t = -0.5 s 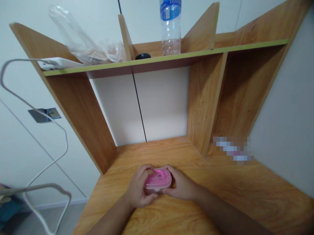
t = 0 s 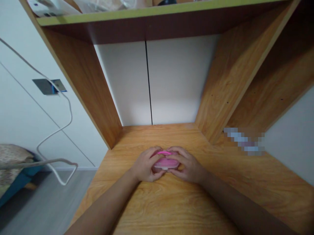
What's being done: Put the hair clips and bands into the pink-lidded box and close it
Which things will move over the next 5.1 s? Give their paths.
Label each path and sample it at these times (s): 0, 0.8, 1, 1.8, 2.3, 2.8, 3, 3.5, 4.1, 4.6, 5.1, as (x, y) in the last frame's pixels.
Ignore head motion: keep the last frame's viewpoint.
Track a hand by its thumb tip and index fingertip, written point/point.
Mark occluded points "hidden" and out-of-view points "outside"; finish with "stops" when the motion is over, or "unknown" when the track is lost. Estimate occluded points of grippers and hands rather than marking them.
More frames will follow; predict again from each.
clear oval box with pink-handled hinged lid: (166, 161) (164, 160) (165, 161) (166, 164) (166, 165) (163, 154) (162, 152) (163, 153) (163, 155) (164, 155) (165, 157)
pink oval insert tray: (166, 159) (164, 156) (165, 155) (166, 157) (166, 158) (164, 150) (162, 150) (163, 152) (163, 154) stops
left hand: (164, 171)/(167, 155) (163, 171)/(162, 150) (163, 170)/(161, 149) (165, 175)/(162, 151) (165, 177)/(162, 154) (166, 167)/(159, 146) (166, 166)/(158, 148) (165, 167)/(161, 144) (166, 168)/(162, 146) (165, 169)/(162, 146) (164, 169)/(165, 150)
right hand: (170, 169)/(165, 155) (170, 171)/(166, 163) (172, 169)/(169, 158) (172, 170)/(172, 160) (175, 173)/(176, 169) (170, 159)/(173, 155) (169, 159)/(169, 154) (169, 158)/(171, 159) (169, 160)/(172, 162) (169, 159)/(172, 162) (179, 149)/(180, 153)

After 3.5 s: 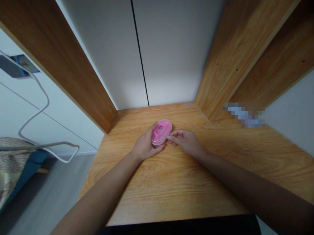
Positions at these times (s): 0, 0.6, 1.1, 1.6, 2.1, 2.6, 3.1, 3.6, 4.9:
left hand: (164, 146)/(159, 125) (164, 148)/(160, 127) (163, 148)/(160, 127) (163, 149)/(163, 131) (157, 141)/(160, 129) (157, 140)/(160, 129) (156, 138)/(159, 128) (153, 134)/(153, 124) (147, 130)/(147, 125)
right hand: (167, 138)/(169, 138) (168, 139)/(171, 141) (168, 138)/(171, 141) (178, 129)/(179, 133) (172, 140)/(170, 122) (171, 140)/(170, 123) (171, 141)/(170, 122) (170, 142)/(172, 119) (170, 142)/(168, 129)

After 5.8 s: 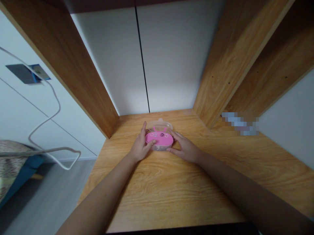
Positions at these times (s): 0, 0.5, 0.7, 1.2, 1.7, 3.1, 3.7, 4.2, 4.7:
pink oval insert tray: (159, 139) (159, 140) (160, 139) (161, 139) (161, 139) (189, 132) (188, 133) stops
small black hair bands: (162, 134) (162, 135) (162, 134) (162, 134) (163, 134) (186, 130) (185, 131) (183, 145) (182, 149)
small pale hair bands: (155, 136) (155, 136) (155, 135) (155, 136) (156, 135) (185, 137) (186, 139) (183, 138) (183, 140)
left hand: (155, 141)/(147, 123) (160, 149)/(156, 131) (161, 148)/(155, 132) (162, 150)/(156, 132) (162, 150)/(156, 133) (158, 142)/(150, 130) stops
right hand: (168, 149)/(167, 129) (169, 148)/(167, 129) (170, 146)/(167, 132) (169, 145)/(167, 133) (170, 146)/(168, 133) (196, 123)/(188, 123) (189, 122)/(186, 119) (186, 124)/(183, 120) (187, 124)/(183, 120)

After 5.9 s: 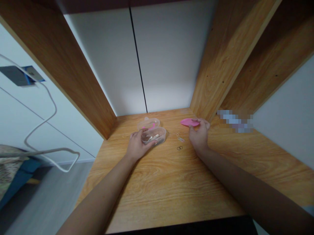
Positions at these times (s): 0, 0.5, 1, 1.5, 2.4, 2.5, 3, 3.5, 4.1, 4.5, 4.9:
clear oval box with pink-handled hinged lid: (154, 136) (154, 136) (155, 136) (157, 137) (160, 138) (160, 138) (160, 136) stops
bunch of silver hair clips: (154, 138) (153, 138) (153, 136) (156, 136) hidden hidden hidden (165, 145) stops
left hand: (155, 142)/(148, 131) (156, 142)/(148, 130) (157, 143)/(147, 127) (159, 146)/(151, 130) (158, 146)/(159, 135) (157, 145)/(160, 135) (156, 144)/(162, 138) (156, 144)/(163, 140) (157, 146)/(164, 144) stops
right hand: (191, 125)/(193, 120) (190, 126)/(190, 121) (187, 127)/(186, 123) (186, 128)/(184, 124) (182, 129)/(182, 125) (182, 129)/(182, 126) (182, 129)/(181, 126) (181, 130)/(180, 127) stops

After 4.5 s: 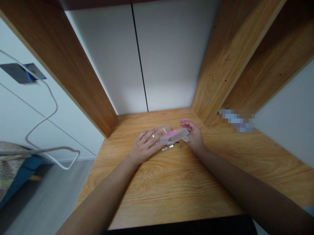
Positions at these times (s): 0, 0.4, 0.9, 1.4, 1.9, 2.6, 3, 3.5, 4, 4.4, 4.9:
clear oval box with pink-handled hinged lid: (161, 134) (160, 133) (159, 131) (156, 129) stops
bunch of silver hair clips: (168, 147) (168, 147) (168, 147) (168, 147) (168, 147) (168, 147) (164, 147) (165, 151) (164, 151) stops
black hair clips: hidden hidden hidden (167, 138) (167, 138) (166, 140) (166, 142) (165, 148) (166, 147) (167, 146) (168, 144)
left hand: (157, 145)/(165, 143) (157, 146)/(164, 145) (156, 145)/(161, 144) (153, 141)/(159, 138) (153, 137)/(151, 125) (154, 138)/(148, 122) (154, 138)/(148, 122) (155, 138)/(148, 123) (154, 138)/(150, 130) stops
right hand: (181, 131)/(181, 126) (181, 131)/(181, 126) (179, 130)/(181, 126) (180, 130)/(177, 128) (176, 135)/(170, 132) (169, 143)/(165, 141) (168, 146)/(165, 143) (168, 148)/(165, 147) (174, 148)/(164, 146) (168, 147)/(164, 144) (170, 141)/(165, 141)

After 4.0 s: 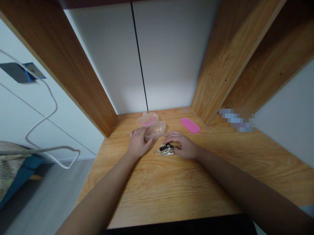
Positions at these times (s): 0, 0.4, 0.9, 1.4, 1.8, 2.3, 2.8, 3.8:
right hand: (174, 148)/(164, 145) (168, 147)/(163, 143) (170, 140)/(165, 140) (173, 142)/(168, 142) (171, 144)/(168, 144) (170, 147)/(166, 143) (169, 148)/(165, 144) (168, 146)/(164, 143)

